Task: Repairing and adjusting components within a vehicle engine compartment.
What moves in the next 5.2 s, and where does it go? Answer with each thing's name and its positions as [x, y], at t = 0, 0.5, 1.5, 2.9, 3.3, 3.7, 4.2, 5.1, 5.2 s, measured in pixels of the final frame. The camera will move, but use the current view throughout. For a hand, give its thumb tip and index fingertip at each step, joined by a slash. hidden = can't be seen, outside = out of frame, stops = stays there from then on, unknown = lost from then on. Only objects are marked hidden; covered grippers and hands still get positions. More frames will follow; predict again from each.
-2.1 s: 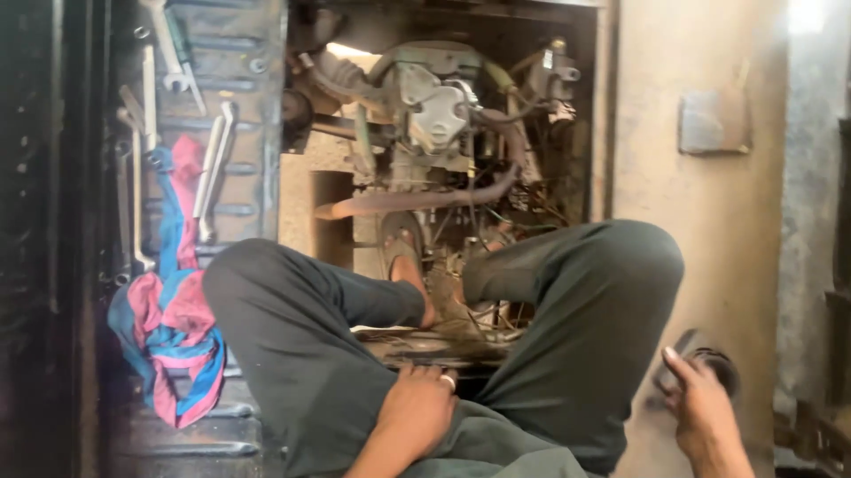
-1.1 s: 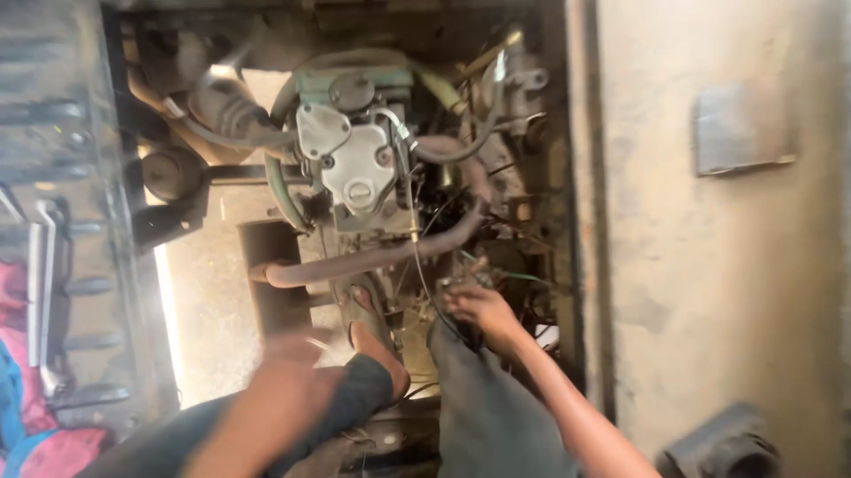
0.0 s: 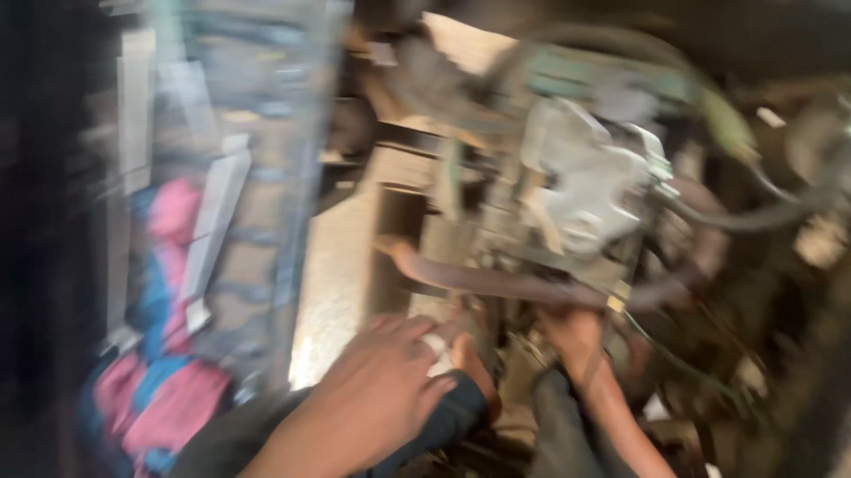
double-ended ring spanner: [187, 339] [187, 339] hidden [472, 319] [653, 380] [612, 376] [614, 343] [642, 335] [621, 338]
left hand: [444, 380]/[429, 344] [390, 319]/[391, 262] [403, 321]/[401, 326] [468, 284]/[477, 281] [610, 392]/[608, 379] [522, 324]/[517, 323] [568, 310]/[577, 309] [565, 300]/[569, 290] [567, 304]/[573, 295]
right hand: [575, 297]/[565, 296] [578, 270]/[568, 269] [547, 308]/[558, 307] [626, 339]/[610, 332] [655, 441]/[645, 427] [642, 426]/[647, 404] [620, 361]/[617, 344] [659, 356]/[659, 346] [644, 361]/[642, 345]

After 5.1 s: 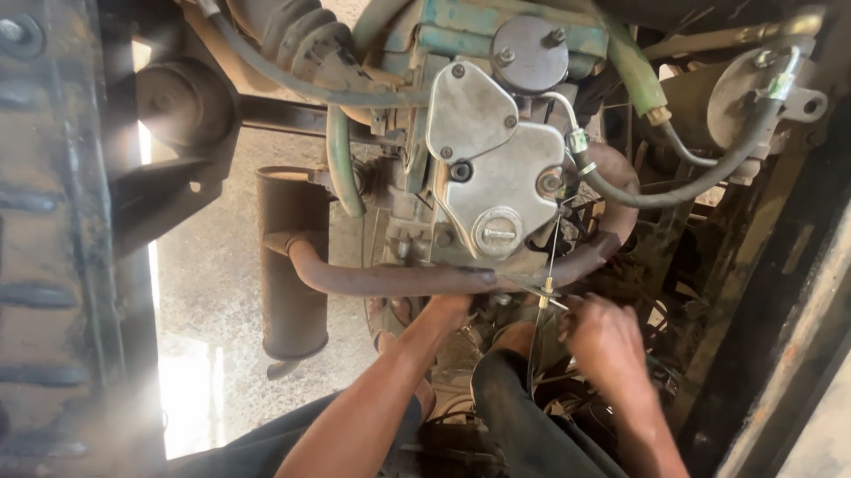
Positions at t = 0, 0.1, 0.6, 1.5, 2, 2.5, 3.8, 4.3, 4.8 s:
double-ended ring spanner: [558, 304] [540, 314] [539, 304] [565, 293] [543, 313] [544, 305] [535, 311] [538, 314] [541, 316]
left hand: [484, 272]/[487, 260] [486, 275]/[491, 264] [488, 275]/[501, 271] [490, 282]/[504, 289] [491, 278]/[505, 277] [492, 280]/[499, 269] [479, 276]/[490, 271] [490, 279]/[508, 270] [489, 296]/[491, 292]
right hand: [574, 317]/[573, 306] [561, 326]/[558, 311] [552, 327]/[551, 306] [583, 306]/[593, 306] [554, 332]/[554, 325] [559, 327]/[565, 326] [550, 337]/[552, 329] [544, 336]/[551, 328] [554, 344]/[557, 335]

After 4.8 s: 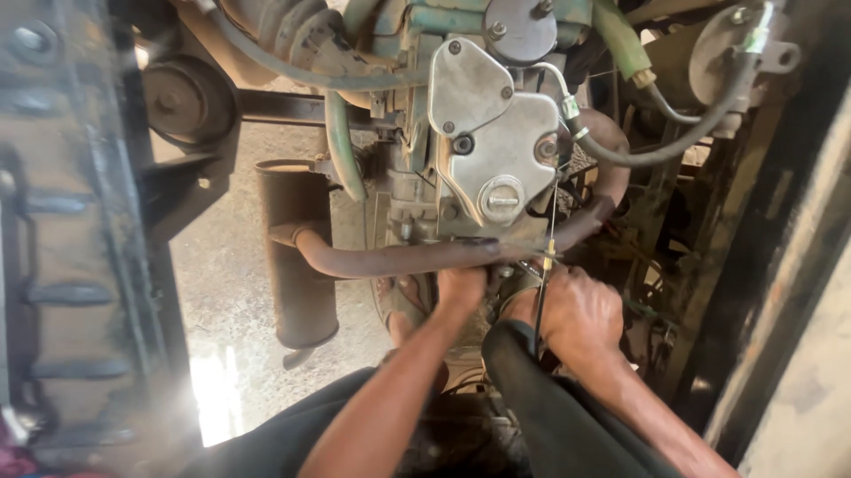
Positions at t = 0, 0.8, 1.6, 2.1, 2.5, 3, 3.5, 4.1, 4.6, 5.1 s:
double-ended ring spanner: [540, 275] [535, 276] [537, 273] [538, 277] [546, 275] [549, 270] [550, 271] [594, 334] [254, 285] hidden
left hand: [490, 263]/[492, 260] [448, 246]/[448, 247] [444, 244]/[445, 249] [462, 251]/[460, 254] [461, 247]/[459, 250] [464, 238]/[457, 250] [466, 265]/[463, 257] [527, 371]/[537, 319] [438, 363]/[432, 339] [455, 342]/[430, 326]
right hand: [554, 299]/[556, 291] [554, 290]/[557, 296] [561, 285]/[562, 291] [564, 289]/[564, 295] [567, 288]/[569, 293] [570, 281]/[574, 287] [559, 282]/[577, 288] [651, 389]/[656, 367] [631, 296]/[604, 278] [493, 259]/[506, 233]

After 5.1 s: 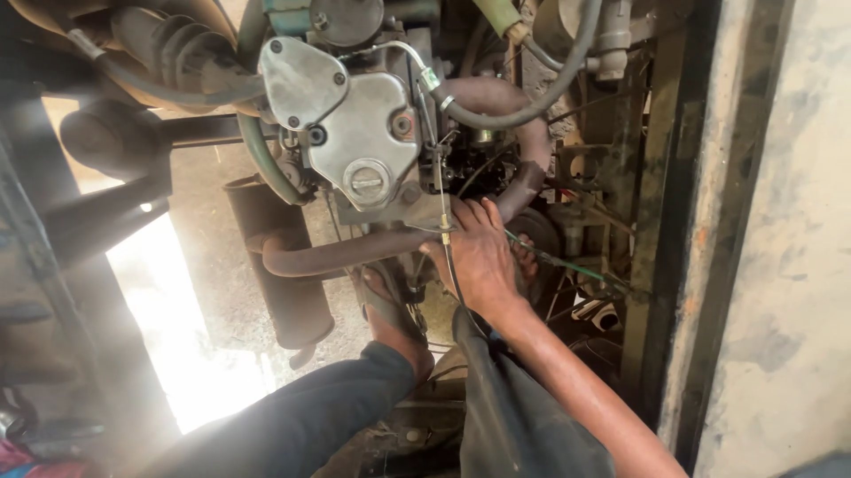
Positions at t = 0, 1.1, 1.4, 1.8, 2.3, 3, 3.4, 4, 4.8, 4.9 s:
thin grey control cable: hidden [482, 188] [507, 213] [535, 241] [527, 238] [534, 225] [549, 176] [532, 232] [551, 263] [552, 260]
left hand: [439, 333]/[419, 319] [455, 265]/[446, 263] [453, 257]/[451, 261] [470, 268]/[470, 265] [429, 265]/[438, 258] [445, 264]/[443, 251] [438, 249]/[437, 241] [463, 262]/[459, 262] [512, 285]/[511, 284] [507, 283]/[507, 282]
right hand: [429, 247]/[439, 218] [580, 127]/[551, 120] [576, 161]/[558, 155] [593, 195]/[590, 201] [564, 193]/[560, 191] [592, 172]/[587, 168] [589, 171]/[597, 148] [583, 167]/[572, 165] [592, 224]/[623, 195] [622, 273]/[616, 251]

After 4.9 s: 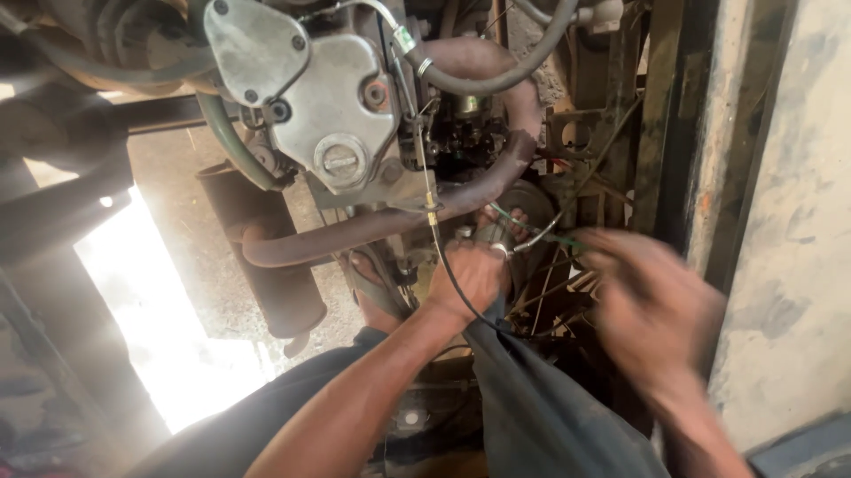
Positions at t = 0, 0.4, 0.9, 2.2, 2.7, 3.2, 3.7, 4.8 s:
thin grey control cable: [537, 238] [536, 227] [548, 215] [555, 188] [553, 170] [565, 158] [550, 170] [528, 182]
left hand: [492, 264]/[492, 262] [496, 255]/[491, 252] [517, 241]/[509, 253] [517, 238]/[512, 234] [505, 234]/[512, 210] [447, 251]/[437, 246] [465, 234]/[472, 228] [466, 227]/[475, 221]
right hand: [607, 249]/[601, 227] [711, 270]/[727, 270] [723, 293]/[749, 292] [720, 284]/[755, 283] [723, 282]/[756, 277] [718, 277]/[746, 280] [721, 284]/[744, 284] [545, 176]/[546, 160]

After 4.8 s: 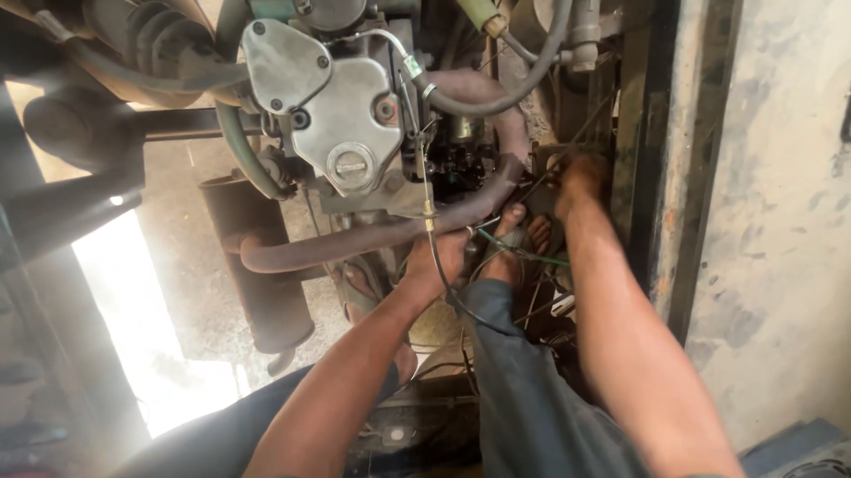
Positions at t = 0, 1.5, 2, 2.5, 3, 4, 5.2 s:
thin grey control cable: [519, 202] [528, 227] [533, 201] [535, 210] [537, 212] [588, 168] [588, 168]
left hand: [460, 244]/[468, 238] [502, 237]/[490, 214] [504, 208]/[506, 202] [506, 230]/[503, 226] [436, 284]/[439, 266] [277, 195]/[281, 184] [306, 227]/[309, 206]
right hand: [534, 195]/[536, 180] [584, 264]/[594, 247] [599, 262]/[612, 243] [602, 225]/[619, 206] [571, 186]/[589, 166] [524, 190]/[526, 183] [445, 310]/[422, 271]

